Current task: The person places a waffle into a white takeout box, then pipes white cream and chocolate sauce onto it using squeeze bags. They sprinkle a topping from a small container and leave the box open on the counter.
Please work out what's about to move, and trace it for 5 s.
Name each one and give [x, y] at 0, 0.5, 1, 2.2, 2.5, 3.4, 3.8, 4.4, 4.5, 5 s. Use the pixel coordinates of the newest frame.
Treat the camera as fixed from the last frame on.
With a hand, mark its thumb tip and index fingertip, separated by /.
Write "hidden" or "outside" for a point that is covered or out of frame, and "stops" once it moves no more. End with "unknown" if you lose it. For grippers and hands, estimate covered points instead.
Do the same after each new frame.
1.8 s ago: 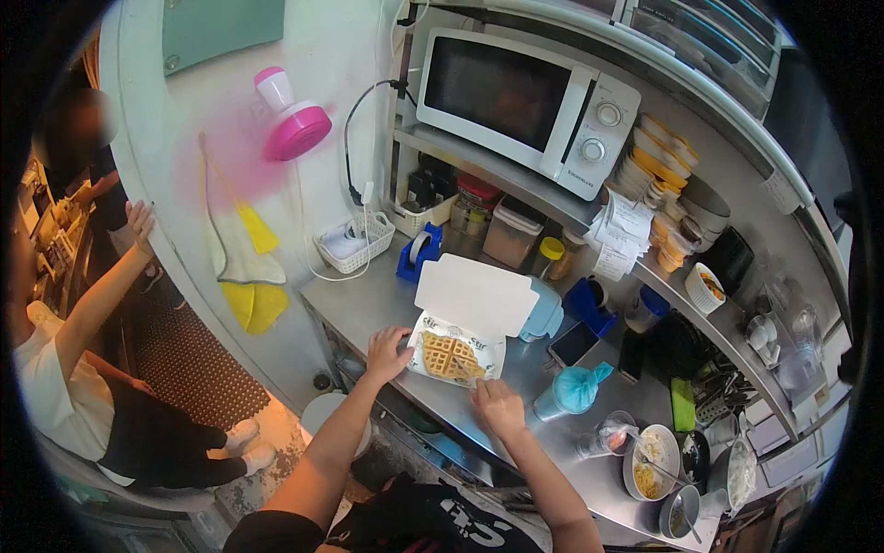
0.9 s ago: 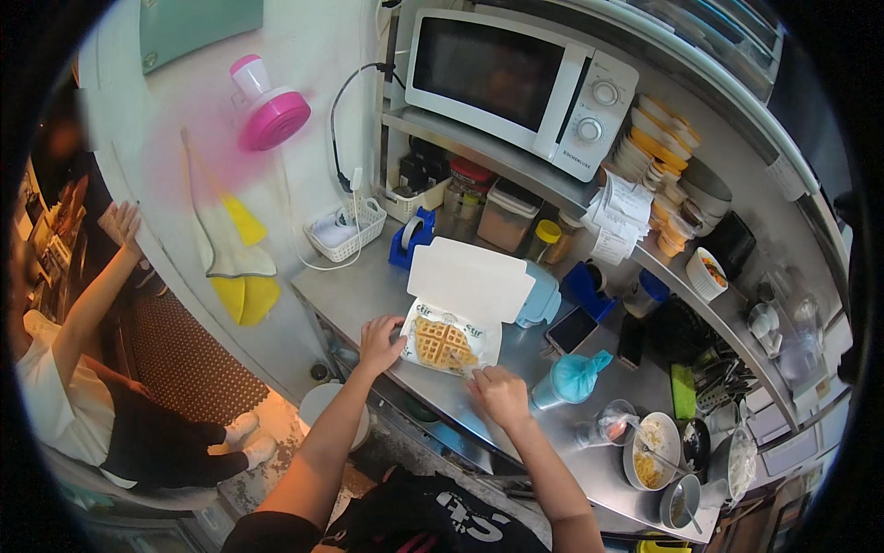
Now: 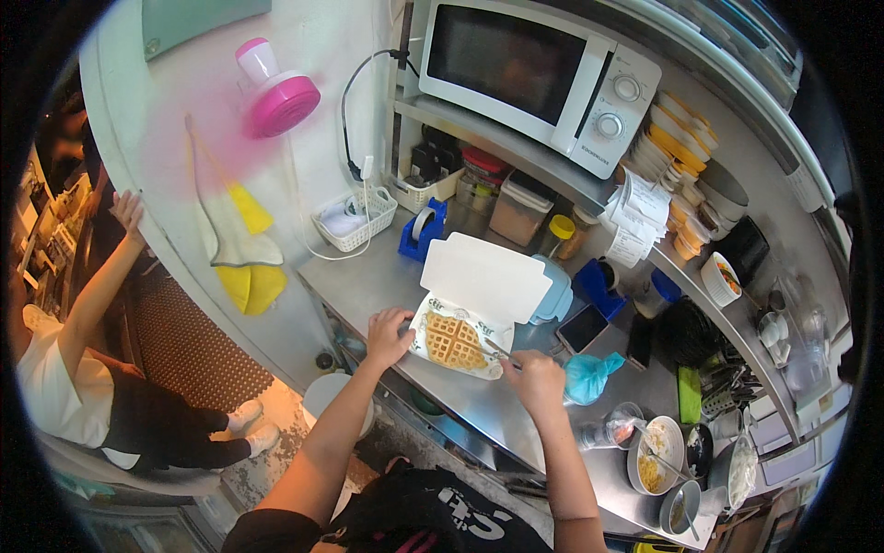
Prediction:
golden waffle: [453, 341] [452, 341] [462, 340] [457, 341] [457, 340] [459, 339] [462, 336] [472, 338] [471, 337] [467, 323]
metal tongs: [499, 351] [489, 340] [500, 334] [481, 352] [487, 356] [468, 370] [479, 366] [488, 355] [484, 352] [491, 342]
left hand: [412, 332]/[410, 316] [411, 333]/[410, 316] [411, 333]/[410, 316] [410, 333]/[409, 316] [412, 330]/[410, 316] [416, 329]/[410, 309] [437, 348]/[443, 334] [454, 342]/[455, 335] [456, 342]/[455, 334] [412, 320]/[400, 294]
right hand: [504, 360]/[514, 361] [504, 349]/[508, 352] [514, 345]/[518, 351] [490, 368]/[495, 364] [494, 373]/[501, 368] [473, 382]/[479, 377] [484, 374]/[489, 368] [490, 363]/[499, 353] [486, 360]/[495, 351] [494, 349]/[505, 349]

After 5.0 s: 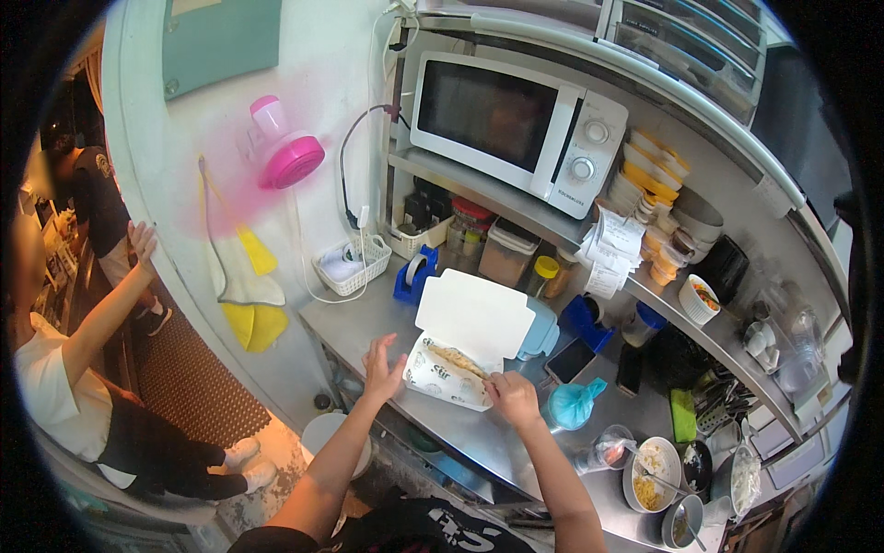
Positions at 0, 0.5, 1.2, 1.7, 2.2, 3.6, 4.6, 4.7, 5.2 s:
golden waffle: [459, 361] [483, 356] [493, 347] [458, 365] [504, 360] stops
metal tongs: [482, 377] [494, 373] [505, 370] [480, 385] [517, 381] [513, 387] [506, 376] stops
left hand: [407, 359]/[395, 335] [417, 371]/[420, 368] [418, 373]/[418, 367] [416, 374]/[415, 367] [415, 375]/[415, 368] [423, 373]/[422, 365] stops
right hand: [485, 384]/[495, 383] [506, 381]/[511, 380] [513, 380]/[520, 380] [495, 396]/[501, 390] [532, 400]/[527, 398] [530, 406]/[534, 400] stops

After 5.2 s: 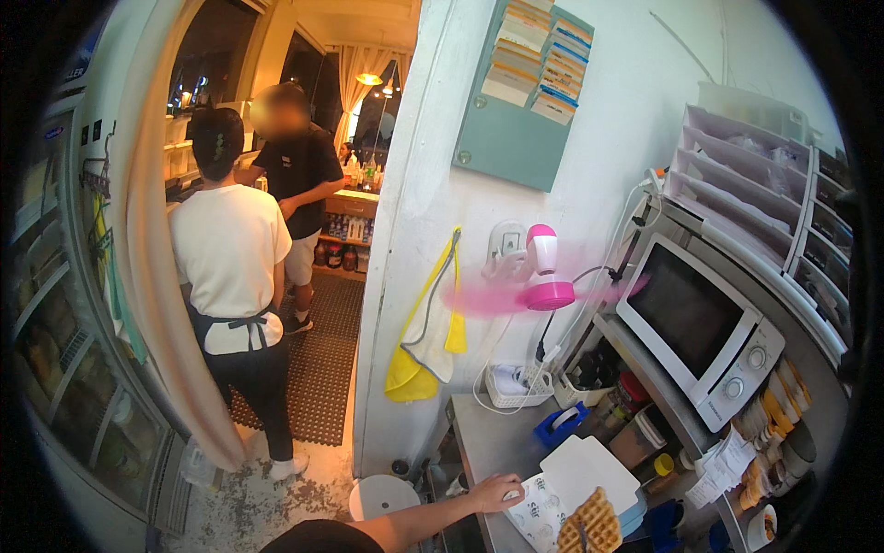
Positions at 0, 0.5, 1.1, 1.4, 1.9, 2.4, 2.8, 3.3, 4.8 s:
golden waffle: [590, 527] [566, 530] [557, 545] [566, 546] [542, 542] [571, 532] [555, 541] [513, 542] [549, 544]
metal tongs: [584, 539] [564, 552] outside outside outside outside outside outside outside

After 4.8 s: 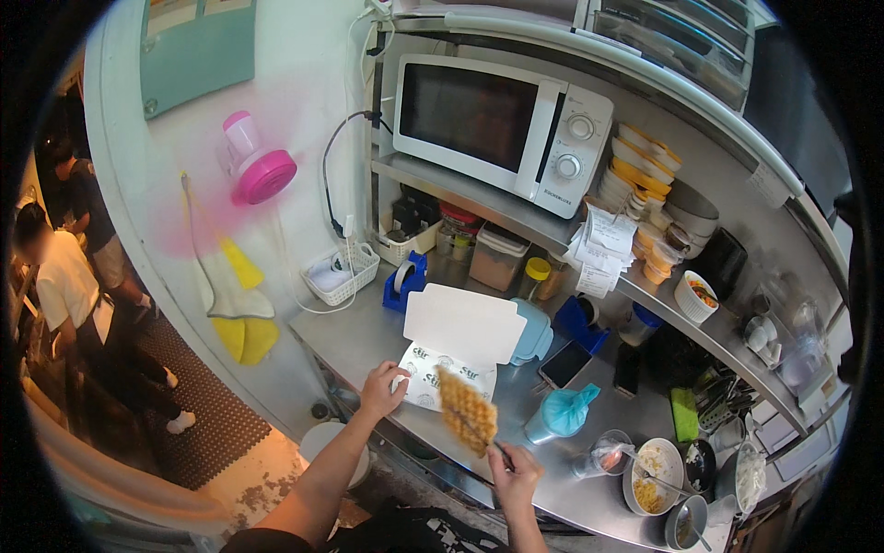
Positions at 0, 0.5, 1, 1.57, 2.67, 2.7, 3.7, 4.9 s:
golden waffle: [467, 411] [450, 423] [454, 415] [443, 375] [442, 386] [442, 384] [449, 375] [452, 376]
metal tongs: [489, 441] [479, 452] [479, 442] [463, 398] [456, 398] [454, 396] [474, 388] [468, 399]
right hand: [487, 453]/[496, 447] [481, 460]/[490, 455] [478, 452]/[487, 447] [463, 401]/[470, 399] [454, 414]/[465, 412] [454, 413]/[464, 410] [478, 398]/[485, 397] [467, 406]/[475, 407]

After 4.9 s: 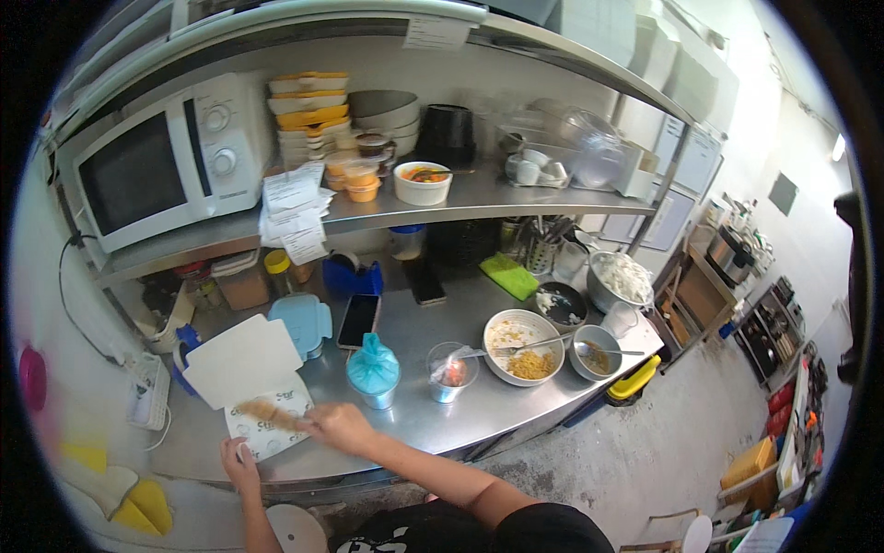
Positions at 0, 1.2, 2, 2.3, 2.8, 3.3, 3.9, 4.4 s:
golden waffle: [271, 413] [273, 394] [269, 417] [276, 398] [281, 409] [284, 403] [287, 391] [282, 411]
metal tongs: [298, 420] [303, 405] [297, 414] [295, 400] [300, 404] [301, 402] [313, 392] [305, 413]
left hand: [243, 448]/[242, 442] [251, 447]/[249, 441] [254, 444]/[251, 439] [253, 444]/[251, 438] [255, 442]/[252, 438] [258, 442]/[254, 438] stops
right hand: [303, 427]/[312, 422] [302, 416]/[310, 411] [307, 415]/[313, 411] [311, 402]/[316, 399] [304, 411]/[313, 406] [305, 408]/[314, 400] [312, 400]/[319, 395] [309, 411]/[318, 407]

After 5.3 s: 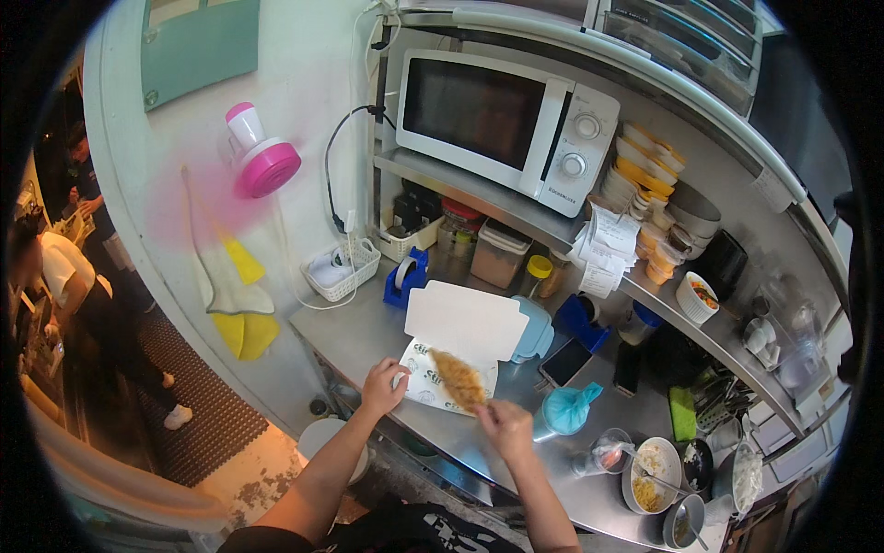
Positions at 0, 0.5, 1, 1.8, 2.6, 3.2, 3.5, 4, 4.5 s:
golden waffle: [459, 380] [466, 376] [443, 379] [453, 370] [455, 374] [480, 365] [459, 376] stops
metal tongs: [478, 401] [483, 395] [461, 395] [457, 377] [469, 386] [491, 375] [481, 391] stops
left hand: [406, 378]/[406, 374] [405, 378]/[406, 374] [405, 378]/[406, 373] [406, 378]/[406, 373] [406, 378]/[407, 373] [405, 378]/[407, 374] [405, 378]/[406, 373] [405, 378]/[407, 373] [405, 374]/[402, 352]
right hand: [478, 406]/[486, 404] [477, 406]/[486, 406] [460, 399]/[468, 394] [473, 387]/[476, 389] [473, 393]/[479, 392] [496, 387]/[501, 387] [482, 395]/[489, 393] [484, 403]/[491, 401] [483, 403]/[489, 402]

